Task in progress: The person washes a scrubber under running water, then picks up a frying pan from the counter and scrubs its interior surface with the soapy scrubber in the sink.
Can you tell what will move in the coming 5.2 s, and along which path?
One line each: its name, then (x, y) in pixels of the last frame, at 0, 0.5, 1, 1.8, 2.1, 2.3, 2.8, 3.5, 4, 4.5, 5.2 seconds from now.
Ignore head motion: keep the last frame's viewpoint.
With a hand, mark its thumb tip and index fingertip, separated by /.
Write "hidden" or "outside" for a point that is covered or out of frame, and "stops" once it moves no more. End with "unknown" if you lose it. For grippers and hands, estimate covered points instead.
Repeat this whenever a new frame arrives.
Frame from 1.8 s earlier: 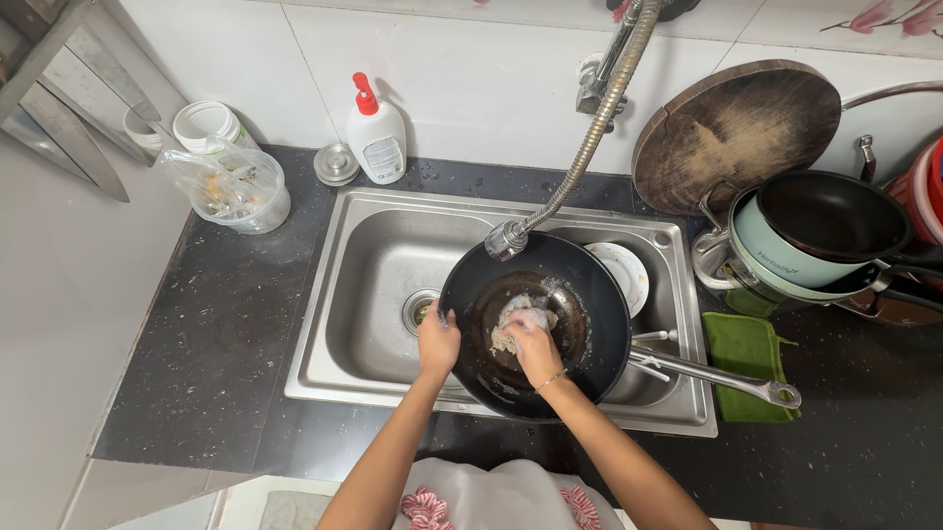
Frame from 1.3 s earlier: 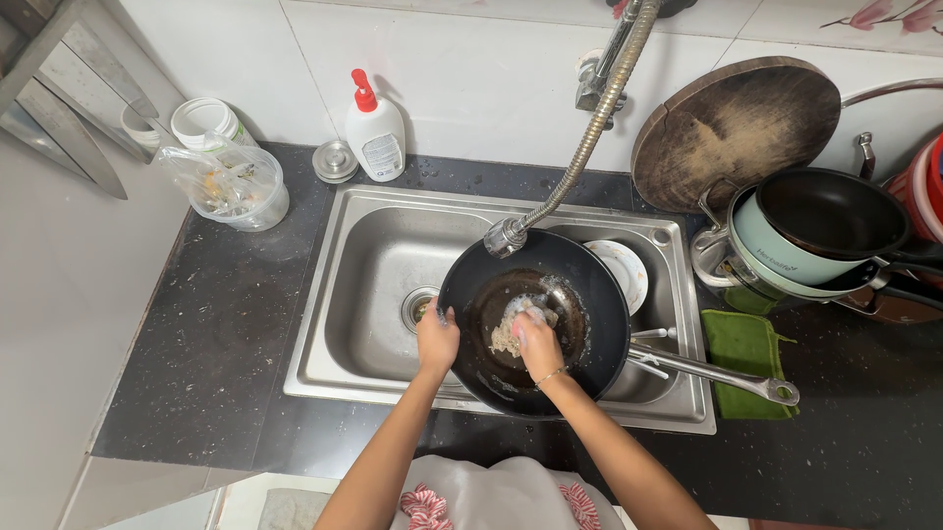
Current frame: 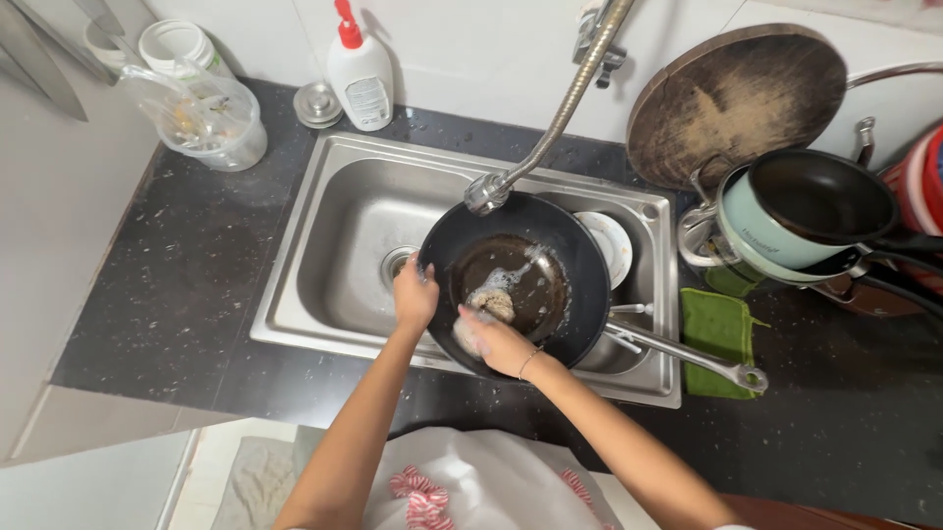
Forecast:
beige mesh scrubber: (480, 317) (452, 308) (503, 359) (535, 329) (527, 345) (574, 314) (517, 344) (536, 344) (562, 239) (549, 336) (508, 279)
right hand: (479, 344)/(457, 313) (437, 316)/(443, 285) (488, 368)/(487, 364) (515, 351)/(520, 338) (512, 358)/(514, 352) (547, 334)/(555, 324) (499, 363)/(488, 350) (529, 362)/(531, 361) (571, 263)/(546, 232) (531, 358)/(535, 359) (500, 306)/(480, 273)

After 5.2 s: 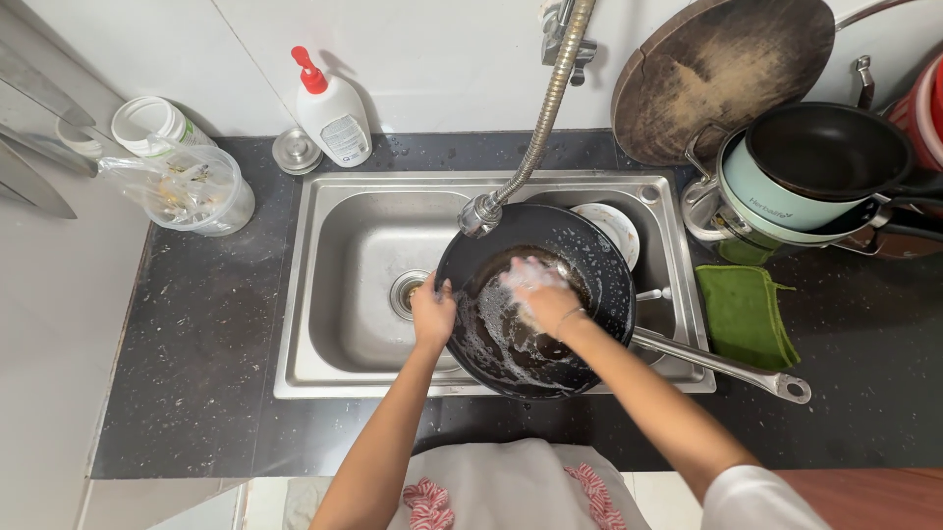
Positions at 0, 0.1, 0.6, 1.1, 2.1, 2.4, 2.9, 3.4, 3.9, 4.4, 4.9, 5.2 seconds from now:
beige mesh scrubber: (529, 283) (547, 282) (478, 316) (558, 316) (537, 350) (479, 313) (545, 306) (467, 274) (491, 256) (462, 265) (472, 306) (474, 254)
left hand: (447, 281)/(443, 269) (447, 280)/(443, 269) (448, 279)/(444, 267) (447, 280)/(444, 268) (449, 279)/(445, 271) (447, 282)/(443, 271) (446, 281)/(444, 271) (447, 280)/(438, 274) (444, 275)/(439, 276) (460, 273)/(440, 271) (488, 297)/(446, 277) (482, 290)/(447, 274)
right hand: (525, 311)/(499, 281) (541, 310)/(516, 281) (494, 328)/(473, 308) (549, 318)/(554, 317) (549, 350)/(551, 346) (494, 327)/(480, 315) (554, 313)/(551, 315) (467, 302)/(461, 273) (484, 276)/(498, 258) (471, 268)/(472, 256) (473, 291)/(469, 286) (484, 242)/(487, 234)

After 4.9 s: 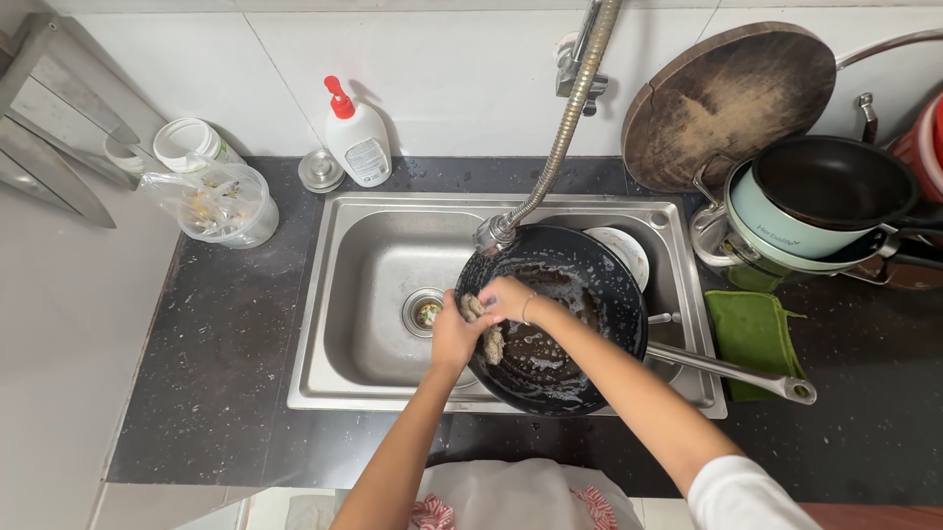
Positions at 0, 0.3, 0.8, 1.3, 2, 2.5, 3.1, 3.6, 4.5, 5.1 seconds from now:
beige mesh scrubber: (485, 327) (487, 276) (495, 310) (597, 324) (541, 354) (484, 259) (568, 249) (572, 251) (554, 263) (539, 268)
left hand: (502, 318)/(460, 297) (496, 311)/(461, 295) (477, 299)/(460, 292) (461, 301)/(457, 288) (454, 306)/(450, 296) (455, 310)/(446, 301) (455, 308)/(448, 300) (455, 307)/(446, 299) (453, 307)/(444, 298) (450, 311)/(440, 305)
right hand: (486, 312)/(482, 308) (498, 264)/(501, 257) (481, 323)/(482, 318) (590, 322)/(598, 311) (538, 360)/(542, 362) (512, 270)/(507, 269) (593, 287)/(595, 281) (592, 263)/(605, 232) (567, 258)/(563, 243) (547, 287)/(547, 238)

